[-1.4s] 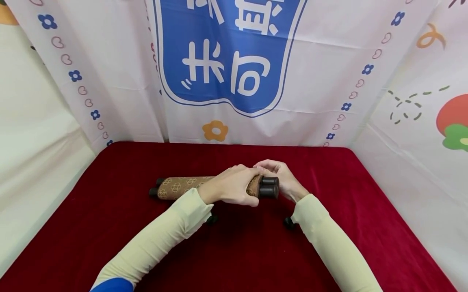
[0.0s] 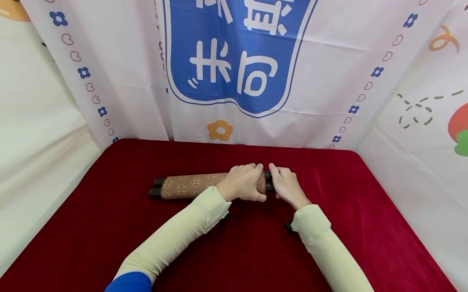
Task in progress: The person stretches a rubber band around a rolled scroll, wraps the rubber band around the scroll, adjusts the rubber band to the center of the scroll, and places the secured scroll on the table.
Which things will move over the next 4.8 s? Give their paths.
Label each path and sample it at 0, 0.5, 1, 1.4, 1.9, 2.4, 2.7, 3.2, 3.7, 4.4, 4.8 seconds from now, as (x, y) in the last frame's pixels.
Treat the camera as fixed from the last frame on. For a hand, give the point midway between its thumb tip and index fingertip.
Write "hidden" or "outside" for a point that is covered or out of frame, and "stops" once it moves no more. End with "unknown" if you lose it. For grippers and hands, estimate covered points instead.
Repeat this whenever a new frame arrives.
brown patterned rolled scroll: (215, 185) (216, 184) (214, 184) (216, 184) (217, 184) (217, 184) (216, 184) (219, 183) (218, 185) (225, 185) (230, 177)
left hand: (257, 184) (259, 187) (246, 184) (251, 185) (253, 181) (233, 184) (249, 183) (231, 182) (227, 187) (217, 186) (222, 177)
right hand: (262, 173) (265, 174) (265, 173) (266, 173) (268, 173) (268, 174) (267, 174) (269, 174) (268, 175) (271, 176) (276, 175)

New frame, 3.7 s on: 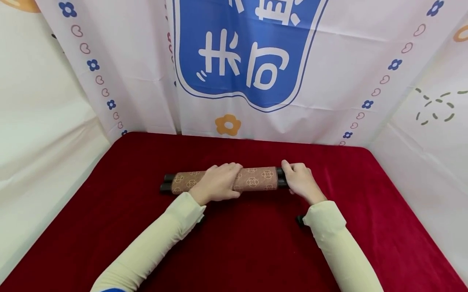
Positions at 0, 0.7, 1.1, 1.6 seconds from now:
brown patterned rolled scroll: (225, 181) (233, 181) (238, 173) (239, 170)
left hand: (235, 183) (224, 182) (230, 172) (232, 170)

